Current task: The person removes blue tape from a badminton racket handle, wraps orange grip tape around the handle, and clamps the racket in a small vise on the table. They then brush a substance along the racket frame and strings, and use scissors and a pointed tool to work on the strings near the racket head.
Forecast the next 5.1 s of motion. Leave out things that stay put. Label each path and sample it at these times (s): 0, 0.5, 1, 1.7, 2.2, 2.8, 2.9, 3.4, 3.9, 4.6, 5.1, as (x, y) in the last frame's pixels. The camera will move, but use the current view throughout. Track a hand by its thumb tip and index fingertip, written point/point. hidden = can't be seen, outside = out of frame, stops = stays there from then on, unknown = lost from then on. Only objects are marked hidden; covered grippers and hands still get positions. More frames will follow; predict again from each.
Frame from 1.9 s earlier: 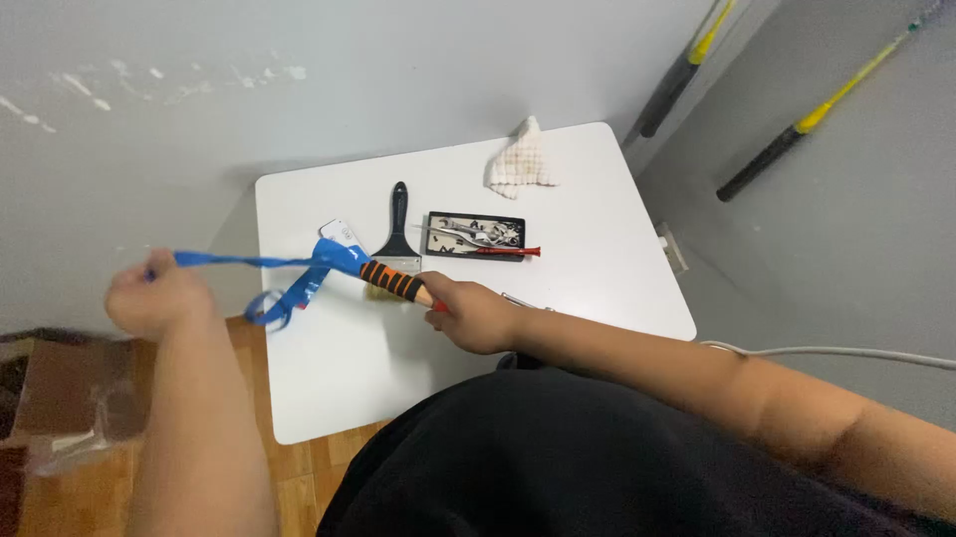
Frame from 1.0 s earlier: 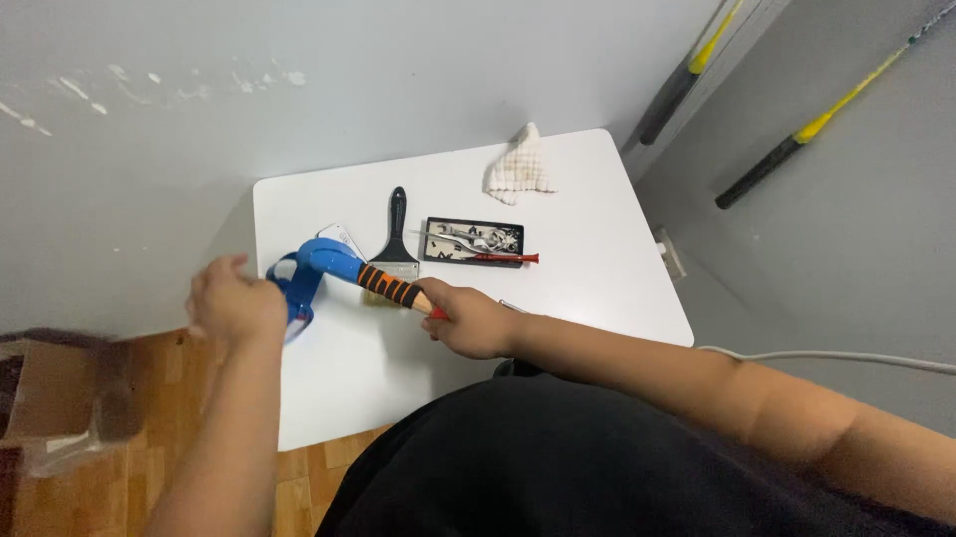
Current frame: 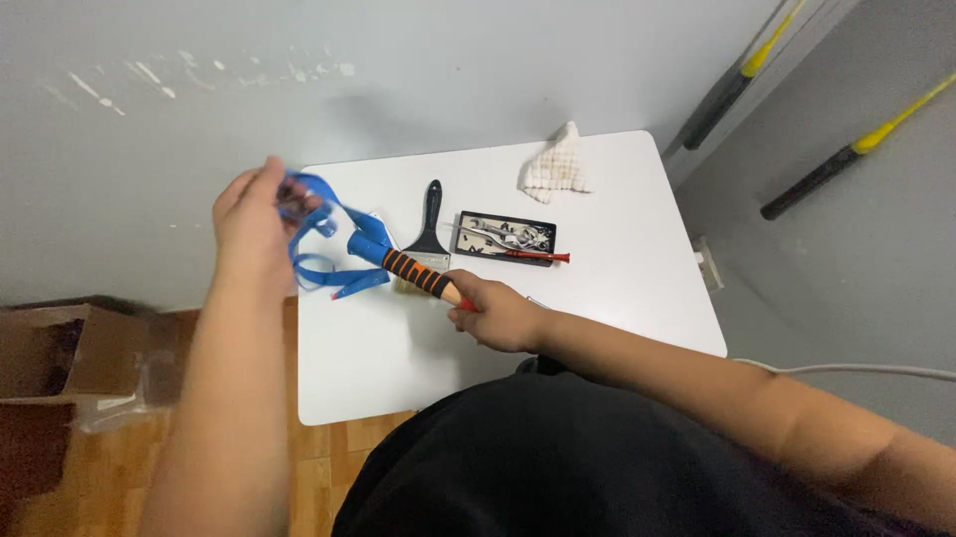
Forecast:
blue grip tape: (326, 231) (325, 269) (338, 286) (292, 299) (306, 257) (171, 137) (276, 125) (305, 91) (484, 95) (491, 169) (491, 169)
red and white badminton racket: (466, 304) (469, 300) (460, 313) (456, 311) (467, 303) (489, 304) (489, 304) (489, 304) (489, 304) (489, 304) (452, 286)
left hand: (275, 161)/(288, 176) (277, 244)/(279, 255) (330, 202)/(334, 223) (290, 250)/(302, 269) (203, 210)/(209, 212) (86, 101)/(98, 68) (186, 80)/(239, 69) (181, 30)/(190, 48) (363, 108)/(364, 106) (418, 247)/(403, 207) (445, 280)/(452, 292)
right hand: (450, 317)/(440, 291) (449, 314)/(441, 292) (448, 320)/(441, 299) (447, 319)/(441, 300) (450, 317)/(448, 307) (431, 320)/(447, 230) (417, 317)/(422, 199) (596, 49)/(586, 71) outside/(599, 7) (501, 231)/(488, 226) (453, 291)/(455, 310)

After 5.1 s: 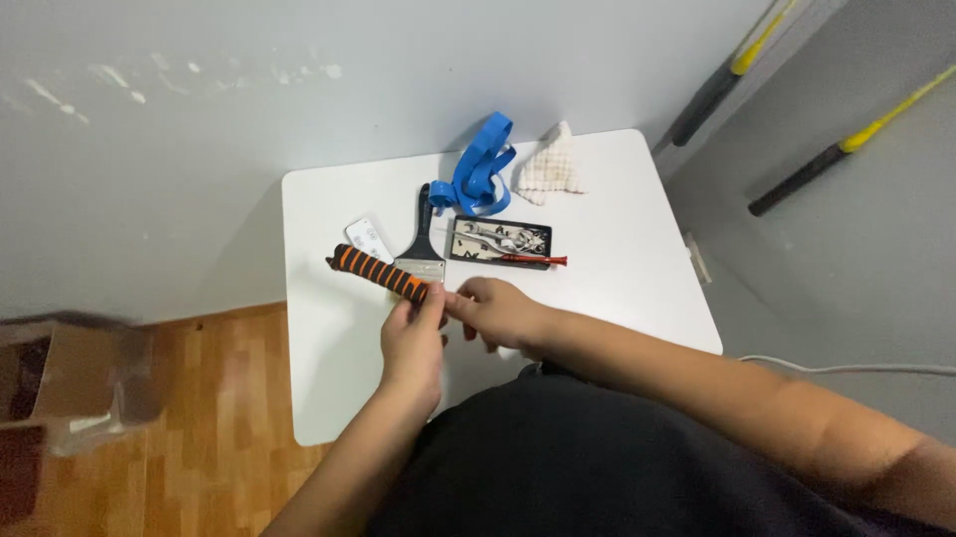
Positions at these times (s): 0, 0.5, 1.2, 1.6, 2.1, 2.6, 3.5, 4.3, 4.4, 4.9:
orange and black grip sleeve: (378, 273) (395, 274) (387, 281) (382, 288) (375, 289) (381, 277) (393, 298) (350, 343) stops
red and white badminton racket: (447, 306) (473, 315) (455, 314) (435, 312) (447, 321) (443, 307) (451, 316) (420, 342) stops
left hand: (436, 287)/(444, 299) (447, 301)/(461, 308) (440, 295)/(451, 305) (429, 292)/(440, 317) (438, 298)/(466, 327) (441, 308)/(453, 344) (436, 362)/(395, 327) (412, 369)/(401, 361) (411, 361)/(403, 360) (405, 362)/(397, 361)
right hand: (445, 298)/(446, 318) (453, 283)/(452, 292) (452, 297)/(449, 301) (435, 283)/(435, 301) (441, 283)/(447, 315) (431, 294)/(440, 318) (417, 325)/(447, 330) (389, 351)/(416, 355) stops

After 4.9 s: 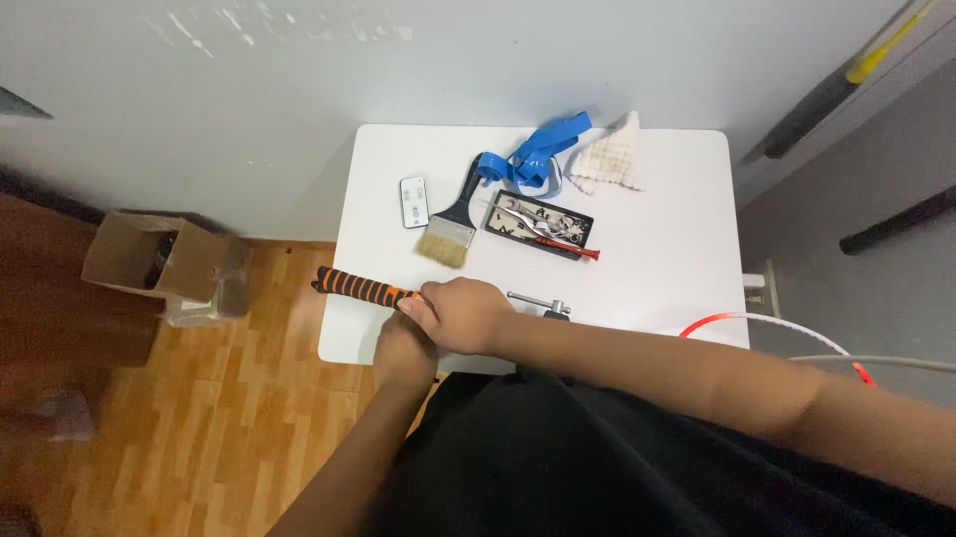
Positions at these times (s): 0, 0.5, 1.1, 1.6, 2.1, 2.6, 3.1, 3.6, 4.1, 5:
orange and black grip sleeve: (363, 289) (365, 294) (368, 296) (371, 298) (384, 299) (343, 291) (379, 303) (379, 303) (351, 307) (347, 308)
red and white badminton racket: (423, 304) (426, 308) (429, 308) (431, 310) (432, 307) (429, 305) (467, 323) (449, 332) stops
left hand: (430, 319)/(424, 316) (393, 311)/(315, 308) (337, 301)/(335, 309) (274, 261)/(282, 261) (349, 187)/(361, 173) (453, 181)/(453, 188) (391, 230)/(356, 251) (435, 317)/(457, 341) (386, 303)/(416, 312) (398, 302)/(430, 303)
right hand: (405, 303)/(435, 316) (405, 311)/(436, 320) (408, 311)/(441, 323) (409, 315)/(443, 329) (414, 312)/(448, 325) (417, 312)/(448, 321) (452, 267)/(472, 296) (445, 312)/(454, 322) (446, 341)/(425, 306) (444, 338)/(425, 311)

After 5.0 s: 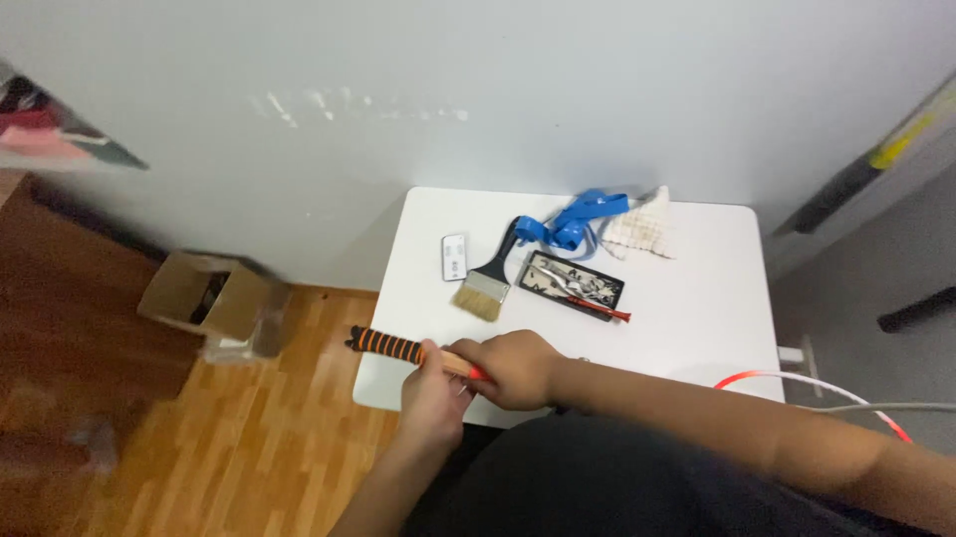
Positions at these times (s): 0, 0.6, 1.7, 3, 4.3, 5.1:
orange and black grip sleeve: (387, 345) (393, 330) (383, 326) hidden hidden (289, 243)
red and white badminton racket: (475, 373) (484, 373) (484, 365) (488, 358) (501, 354) (496, 361)
left hand: (428, 344)/(458, 349) (415, 321)/(429, 329) (399, 319)/(427, 326) (392, 261)/(401, 285) (394, 283)/(403, 294) (254, 217)/(279, 226)
right hand: (471, 385)/(456, 356) (480, 379)/(441, 326) (477, 383)/(471, 350) (488, 370)/(495, 355) (484, 367)/(497, 352) (481, 373)/(487, 361)

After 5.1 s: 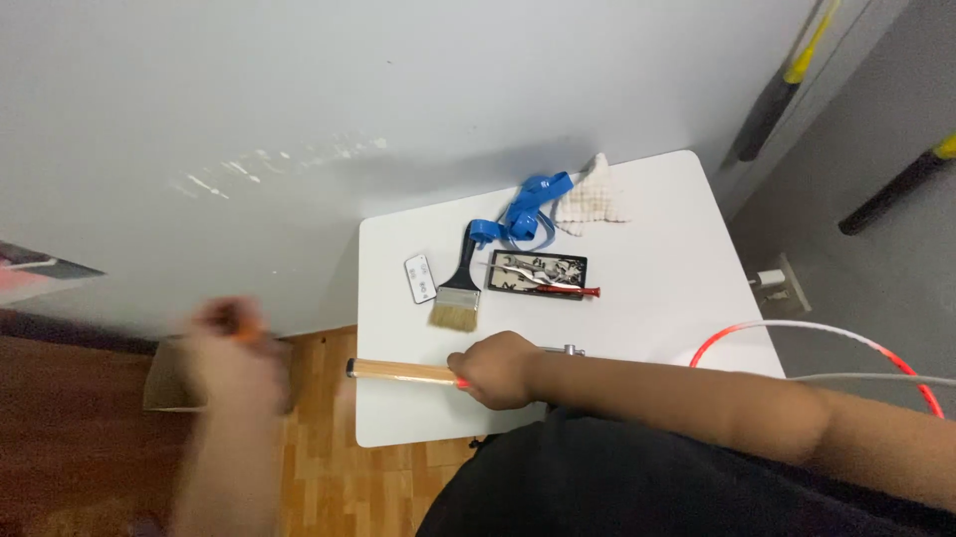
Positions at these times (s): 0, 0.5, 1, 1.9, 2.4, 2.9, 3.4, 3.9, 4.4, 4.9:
orange and black grip sleeve: (235, 322) (497, 310) (553, 335) (556, 329) (544, 310) (548, 328) (542, 339) (560, 335) (562, 315) (540, 303)
red and white badminton racket: (463, 382) (450, 405) stops
left hand: (200, 304)/(229, 305) (496, 318)/(497, 294) (544, 333)/(549, 313) (528, 324)/(541, 315) (532, 309)/(534, 314) (531, 310)/(541, 305) (525, 308)/(537, 333) (549, 333)/(554, 325) (555, 319)/(543, 302) (527, 300)/(516, 283)
right hand: (466, 390)/(470, 376) (545, 335)/(535, 326) (569, 334)/(556, 329) (572, 328)/(565, 327) (562, 314)/(563, 324) (554, 339)/(554, 312) (553, 337)/(540, 319) (571, 337)/(571, 332) (568, 317)/(578, 314) (557, 305)/(543, 290)

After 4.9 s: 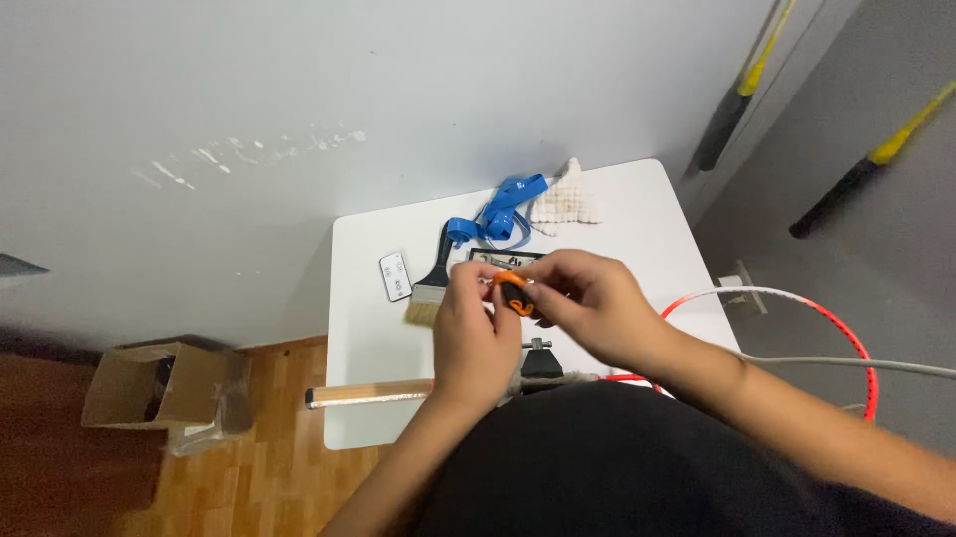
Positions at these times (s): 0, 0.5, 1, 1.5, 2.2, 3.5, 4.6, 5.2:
orange and black grip sleeve: (514, 292) (532, 299) (545, 298) (544, 292) (536, 314) (529, 288) (537, 288) (545, 282)
left hand: (502, 290)/(492, 273) (524, 315)/(532, 272) (535, 303)/(540, 294) (533, 303)/(537, 288) (530, 323)/(518, 318) (526, 300)/(520, 296) (533, 292)/(529, 285) (537, 291)/(534, 269)
right hand: (530, 294)/(517, 281) (546, 301)/(535, 289) (550, 299)/(556, 298) (554, 294)/(568, 282) (551, 313)/(523, 304) (542, 297)/(557, 290) (558, 295)/(561, 290) (555, 268)/(542, 272)

